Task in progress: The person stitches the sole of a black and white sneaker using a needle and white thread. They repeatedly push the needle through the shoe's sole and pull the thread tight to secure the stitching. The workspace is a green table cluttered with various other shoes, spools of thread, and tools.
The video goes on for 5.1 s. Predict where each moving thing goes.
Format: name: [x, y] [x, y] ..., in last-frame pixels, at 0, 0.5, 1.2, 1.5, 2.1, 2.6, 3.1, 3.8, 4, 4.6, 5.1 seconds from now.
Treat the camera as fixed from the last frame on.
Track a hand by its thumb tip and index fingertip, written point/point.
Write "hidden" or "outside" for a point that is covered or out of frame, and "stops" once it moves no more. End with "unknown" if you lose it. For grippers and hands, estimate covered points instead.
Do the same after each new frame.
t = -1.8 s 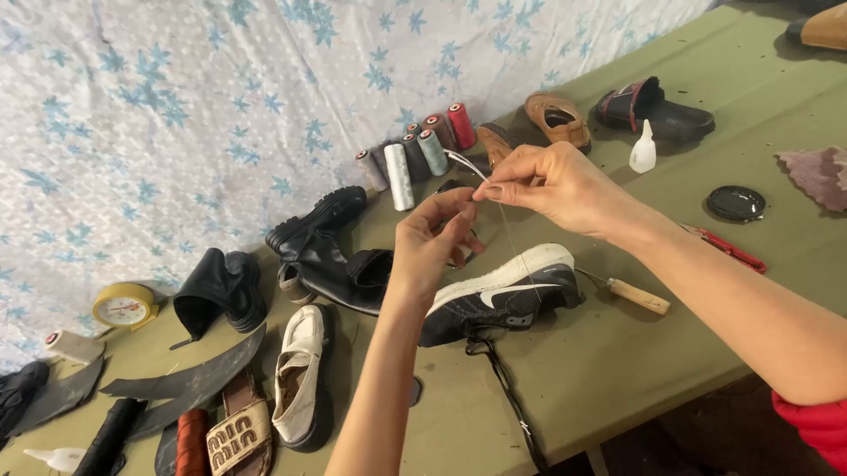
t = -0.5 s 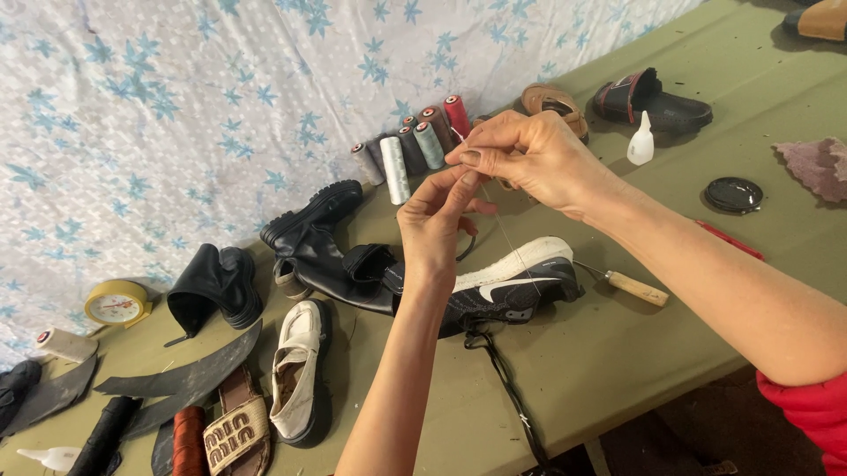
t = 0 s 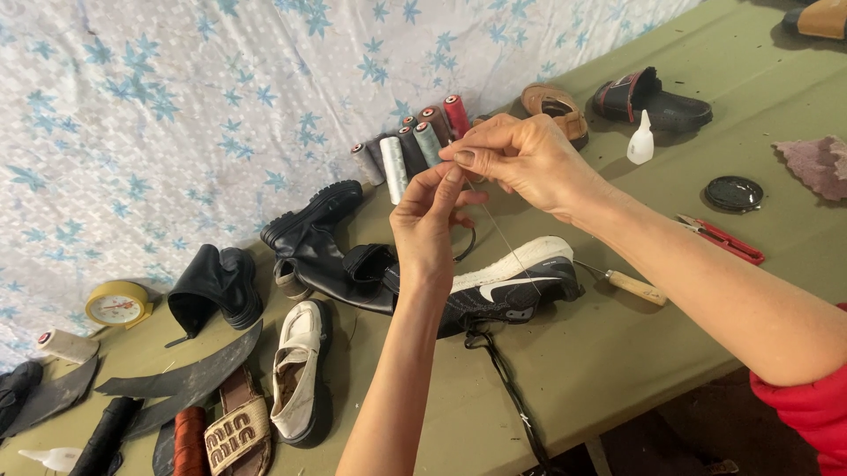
white thread: [479, 196] [475, 197] [463, 196] [464, 197] [463, 169] [465, 171] [469, 172] [493, 200] [498, 199] [498, 196] [489, 189]
left hand: [459, 169]/[460, 166] [451, 173]/[454, 168] [451, 174]/[450, 170] [448, 173]/[449, 171] [461, 178]/[457, 177] [466, 183]/[461, 180] [470, 186]/[465, 181] [476, 163]/[481, 162] [477, 153]/[480, 151] [475, 148]/[477, 147] [457, 138]/[458, 137]
right hand: [453, 156]/[449, 147] [460, 182]/[451, 166] [469, 203]/[472, 202] [471, 199]/[471, 199] [458, 172]/[465, 159] [470, 167]/[470, 161] [474, 159]/[471, 155] [559, 302]/[522, 242] [549, 287]/[520, 240] [534, 266]/[525, 241] [523, 274]/[508, 256]

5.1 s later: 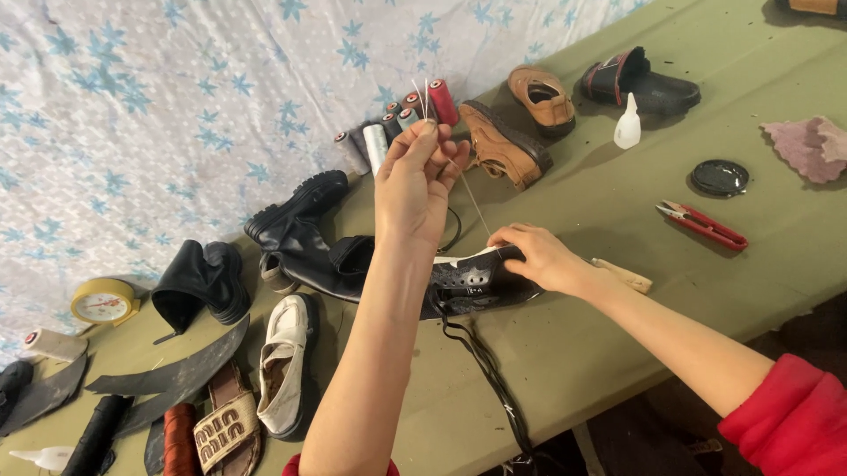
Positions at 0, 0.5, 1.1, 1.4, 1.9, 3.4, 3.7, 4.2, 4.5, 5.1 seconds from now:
black and white sneaker: [472, 279] [487, 280] [466, 273] [467, 271] [459, 287] [458, 288] [456, 292] stops
white thread: [463, 182] [521, 180] [469, 157] [469, 157] [517, 312] [491, 334] stops
left hand: [430, 129]/[432, 127] [505, 182]/[512, 185] [457, 101]/[460, 97] [453, 98]/[457, 98] [534, 397]/[547, 395] [490, 321]/[476, 313] [489, 332]/[483, 338] [497, 328]/[484, 321] [492, 324]/[488, 327] [492, 320]/[479, 315]
right hand: [506, 264]/[492, 247] [504, 254]/[494, 243] [495, 239]/[489, 233] [495, 239]/[486, 234] [506, 259]/[494, 252] [516, 292]/[502, 261] [517, 289]/[504, 262] [505, 291]/[503, 260] [514, 281]/[502, 261] [511, 285]/[499, 262]

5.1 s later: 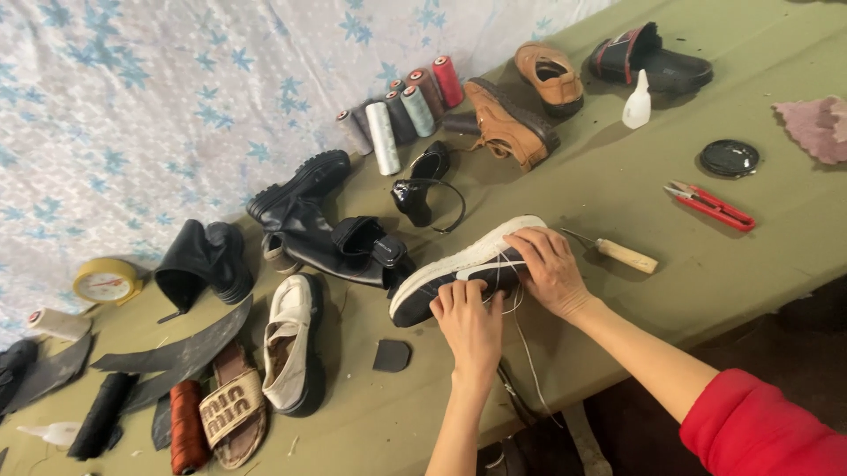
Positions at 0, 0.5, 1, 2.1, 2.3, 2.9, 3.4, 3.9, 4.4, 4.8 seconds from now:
black and white sneaker: [467, 268] [467, 270] [459, 247] [459, 247] [458, 244] [464, 245] [461, 246] [456, 250] stops
left hand: [498, 296]/[485, 291] [455, 328]/[462, 316] [487, 273]/[457, 241] [450, 252]/[448, 239] [467, 249]/[447, 235] [456, 238]/[447, 241] [459, 243]/[448, 240] [470, 261]/[469, 266] [486, 271]/[493, 255] [482, 272]/[468, 269]
right hand: [517, 262]/[506, 239] [527, 253]/[506, 237] [506, 233]/[493, 220] [500, 232]/[492, 218] [496, 223]/[489, 213] [495, 225]/[493, 209] [497, 222]/[499, 213] [503, 225]/[507, 220] stops

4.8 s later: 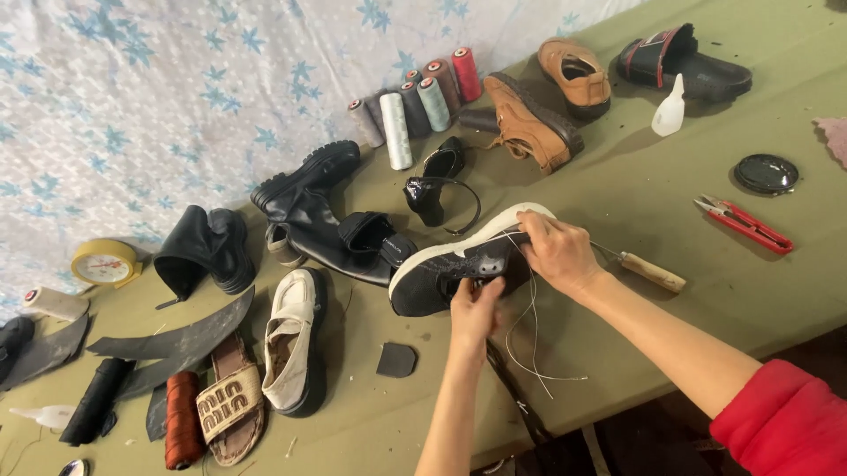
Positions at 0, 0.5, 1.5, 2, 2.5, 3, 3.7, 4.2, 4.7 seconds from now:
black and white sneaker: [466, 260] [474, 263] [478, 273] [466, 268] [468, 265] [468, 265] [467, 262] [469, 261] [461, 260]
wooden-handled stitching awl: [643, 267] [643, 267] [643, 267] [643, 267] [643, 267] [636, 262] [601, 289] [596, 309] [553, 198]
left hand: [497, 281]/[481, 276] [484, 250]/[486, 258] [511, 259]/[479, 298] [499, 253]/[464, 262] [507, 253]/[465, 273] [494, 254]/[459, 266] [501, 248]/[465, 277] [480, 241]/[482, 263] [468, 266]/[469, 245]
right hand: [520, 237]/[528, 233] [532, 243]/[540, 242] [551, 275]/[549, 269] [555, 280]/[546, 274] [600, 266]/[578, 254] [640, 286]/[646, 264] [616, 306]/[609, 310] [602, 323]/[590, 321] [530, 230]/[536, 197]

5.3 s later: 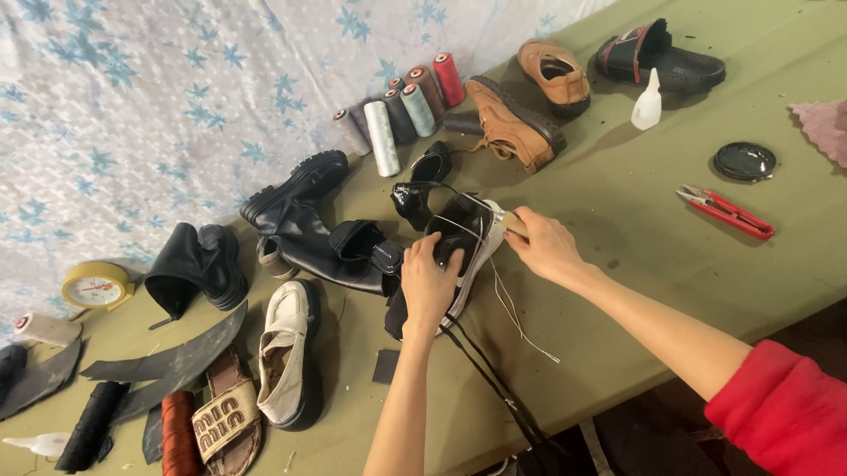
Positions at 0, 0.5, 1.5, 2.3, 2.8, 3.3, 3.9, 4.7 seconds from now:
wooden-handled stitching awl: [510, 221] [506, 219] [495, 267] [485, 247] [510, 265] [503, 259] [492, 250] [492, 247]
left hand: [457, 252]/[438, 235] [459, 287]/[463, 275] [469, 241]/[426, 237] [448, 263]/[440, 248] [457, 252]/[451, 247] [454, 253]/[447, 248] [460, 253]/[453, 243] [460, 257]/[454, 243]
right hand: [511, 235]/[514, 226] [512, 232]/[492, 213] [496, 281]/[478, 271] [512, 256]/[494, 249] [524, 282]/[515, 276] [517, 279]/[512, 274] [510, 269]/[502, 257] [510, 270]/[496, 250]

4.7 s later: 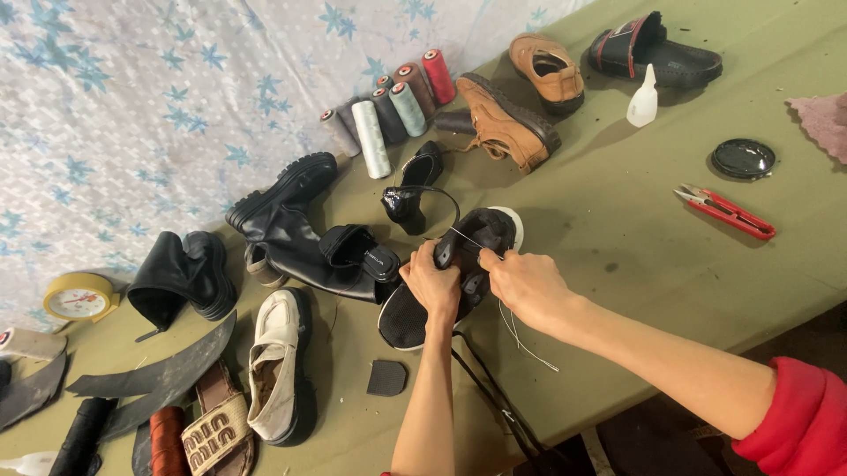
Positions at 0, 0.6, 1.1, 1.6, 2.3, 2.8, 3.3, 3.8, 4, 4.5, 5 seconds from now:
black and white sneaker: [453, 275] [450, 276] [450, 275] [449, 273] [447, 277] [448, 279] [493, 289] [503, 290] [501, 290] [499, 291] [494, 287]
left hand: [454, 264]/[446, 249] [452, 260]/[443, 247] [451, 260]/[441, 247] [452, 255]/[442, 249] [454, 257]/[444, 254] [455, 265]/[442, 257] [497, 298]/[507, 288] [506, 305]/[510, 293] [496, 318]/[507, 292] [488, 314]/[501, 286] [486, 310]/[496, 286]
right hand: [505, 277]/[490, 257] [501, 278]/[490, 260] [483, 269]/[481, 261] [482, 258]/[478, 255] [474, 261]/[482, 264] [474, 259]/[476, 251] [549, 304]/[550, 304] [560, 311]/[547, 289] [562, 316]/[558, 310] [549, 306]/[543, 292] [542, 307]/[540, 301]

